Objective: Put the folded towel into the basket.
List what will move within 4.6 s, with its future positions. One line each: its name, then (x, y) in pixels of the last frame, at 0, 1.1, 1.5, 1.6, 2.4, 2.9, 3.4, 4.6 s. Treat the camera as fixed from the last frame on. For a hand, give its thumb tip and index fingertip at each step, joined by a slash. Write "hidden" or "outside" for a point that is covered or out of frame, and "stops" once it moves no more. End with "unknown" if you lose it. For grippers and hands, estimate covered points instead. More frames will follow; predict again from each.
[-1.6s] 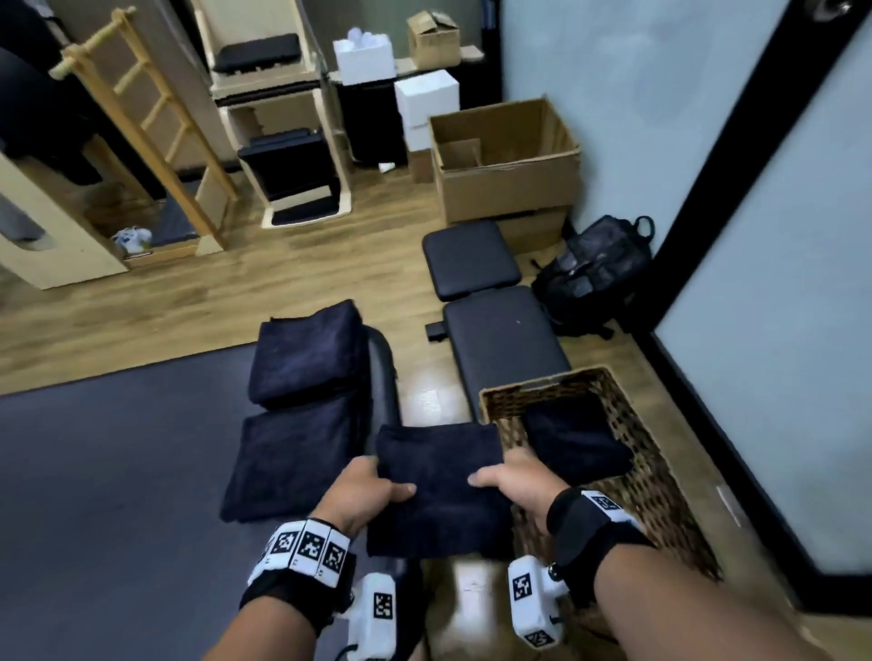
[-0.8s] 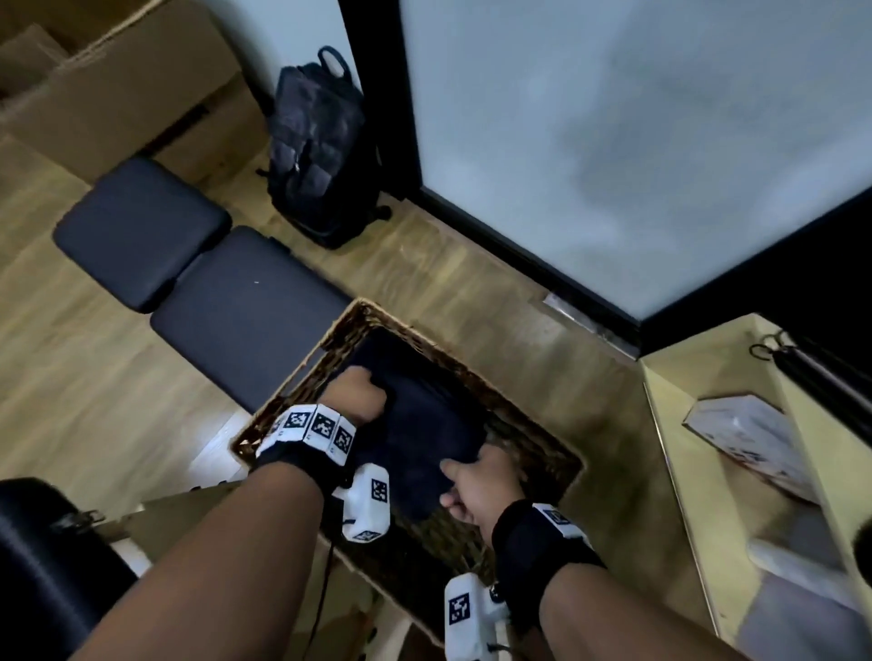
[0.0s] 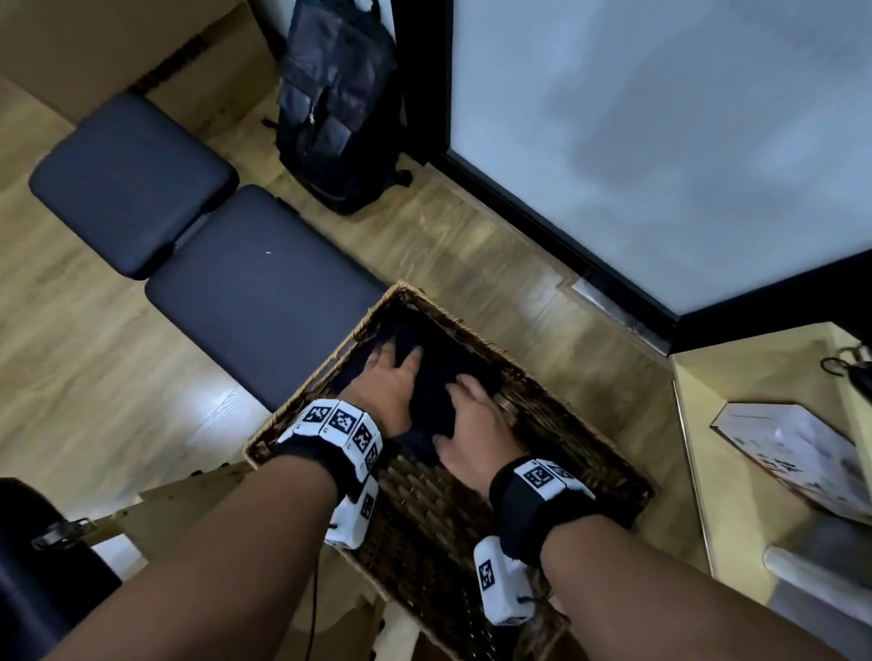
dark navy folded towel: outside outside outside outside outside outside (492, 565) (522, 456)
left hand: (410, 422)/(415, 344) outside outside outside outside outside (424, 549)/(462, 497) (489, 486)/(492, 460)
right hand: (437, 435)/(446, 389) outside outside outside outside outside (550, 607)/(546, 555) (513, 496)/(508, 467)

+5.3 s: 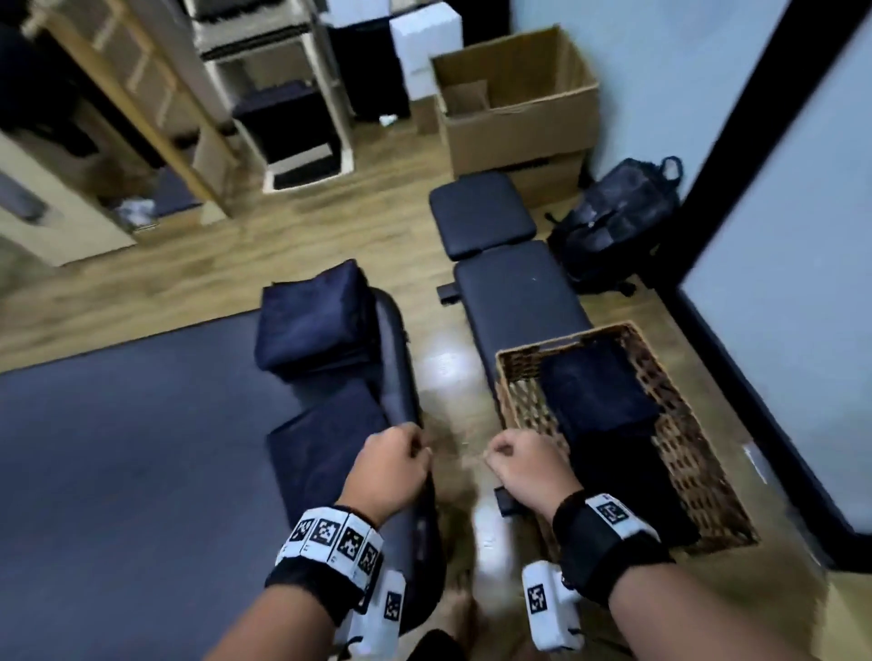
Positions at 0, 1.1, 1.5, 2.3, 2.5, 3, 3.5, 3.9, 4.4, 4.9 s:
dark navy folded towel: (324, 450) (376, 481) (476, 474) (656, 481) (656, 485) (652, 482) (664, 469) stops
left hand: (413, 455)/(412, 457) (335, 470)/(327, 477) (451, 452)/(441, 438) (632, 446)/(654, 459) (623, 461)/(635, 454) (626, 473)/(639, 457) (553, 417)/(553, 426) (365, 349)/(365, 357) (281, 321)/(259, 332) (282, 311)/(269, 331)
right hand: (477, 455)/(478, 460) (388, 493)/(389, 481) (499, 487)/(512, 473) (668, 512)/(671, 502) (643, 507)/(653, 511) (638, 483)/(647, 488) (598, 446)/(595, 454) (473, 377)/(474, 382) (331, 302)/(348, 305) (330, 310)/(334, 299)

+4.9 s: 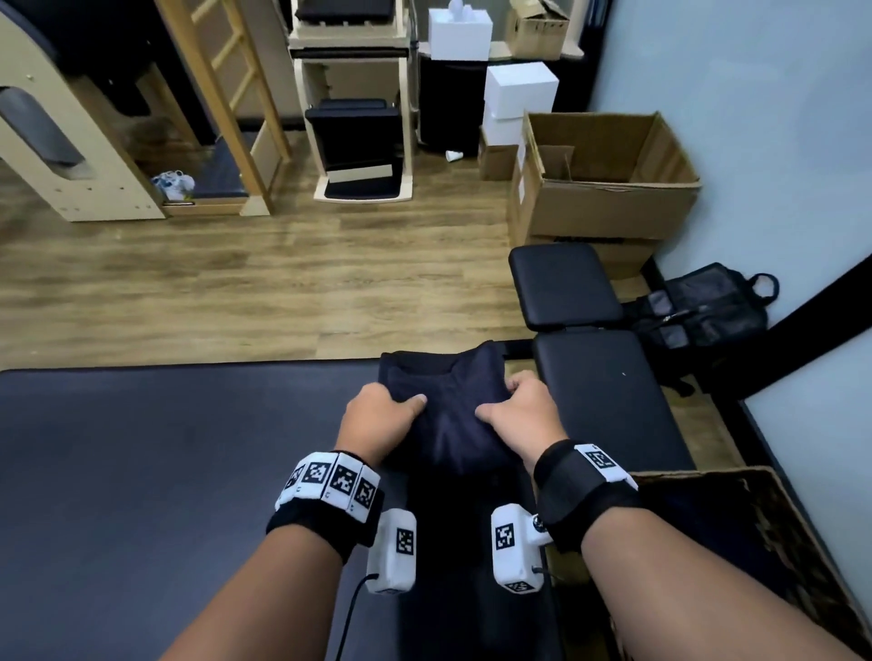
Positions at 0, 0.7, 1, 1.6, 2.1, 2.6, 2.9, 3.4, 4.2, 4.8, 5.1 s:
dark navy folded towel: (447, 409) (687, 529) (741, 551) (733, 551) (714, 527) stops
dark navy folded towel: (416, 363) (416, 363) (416, 363) (416, 363) (416, 363) (416, 363) (436, 404) (472, 428) outside outside outside
left hand: (423, 397)/(402, 417) (682, 496)/(679, 491) (732, 501)/(730, 496) (710, 544)/(735, 504) (716, 493)/(708, 494) (423, 404)/(411, 395) (416, 417)/(384, 414) (448, 429)/(442, 430) (793, 625)/(800, 625) outside/(771, 644) (762, 634)/(751, 622)
right hand: (487, 412)/(496, 400) (728, 552)/(723, 547) (771, 579)/(769, 583) (745, 584)/(756, 562) (728, 550)/(726, 542) (525, 422)/(526, 427) (464, 396)/(478, 400) (503, 420)/(517, 392) outside outside outside

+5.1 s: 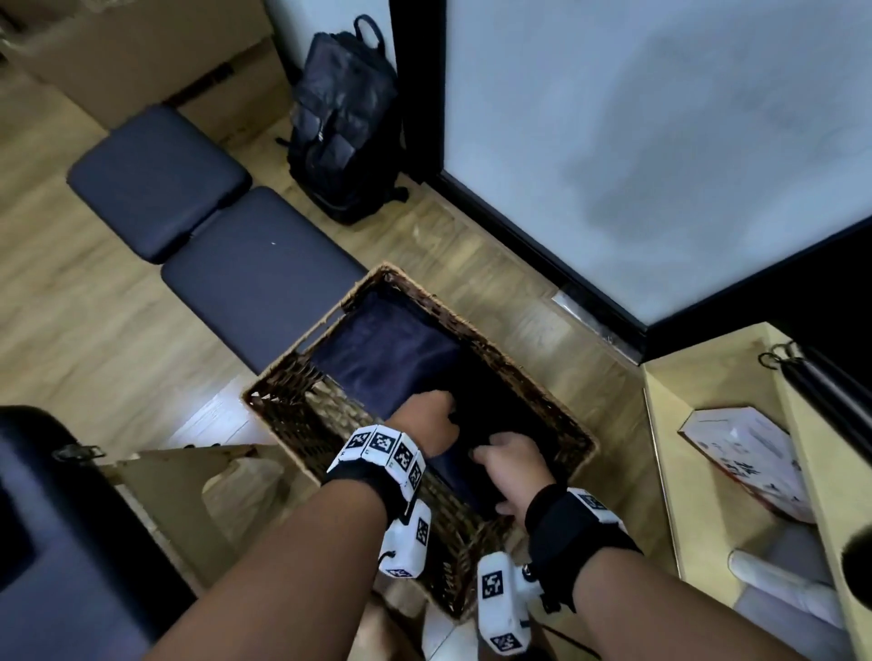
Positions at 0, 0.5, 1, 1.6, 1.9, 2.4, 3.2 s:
dark navy folded towel: (488, 425) (463, 429) (463, 429) (463, 429) (463, 429) hidden hidden
dark navy folded towel: outside outside (4, 499) (86, 515) (245, 480) (474, 437) (481, 428)
left hand: (444, 423)/(443, 413) (58, 484)/(73, 484) outside outside (119, 491)/(101, 490) (427, 418)/(434, 377) (449, 445)/(442, 418)
right hand: (468, 458)/(486, 451) (152, 519)/(169, 507) outside outside (213, 531)/(221, 494) (506, 494)/(527, 473) (482, 467)/(497, 445)

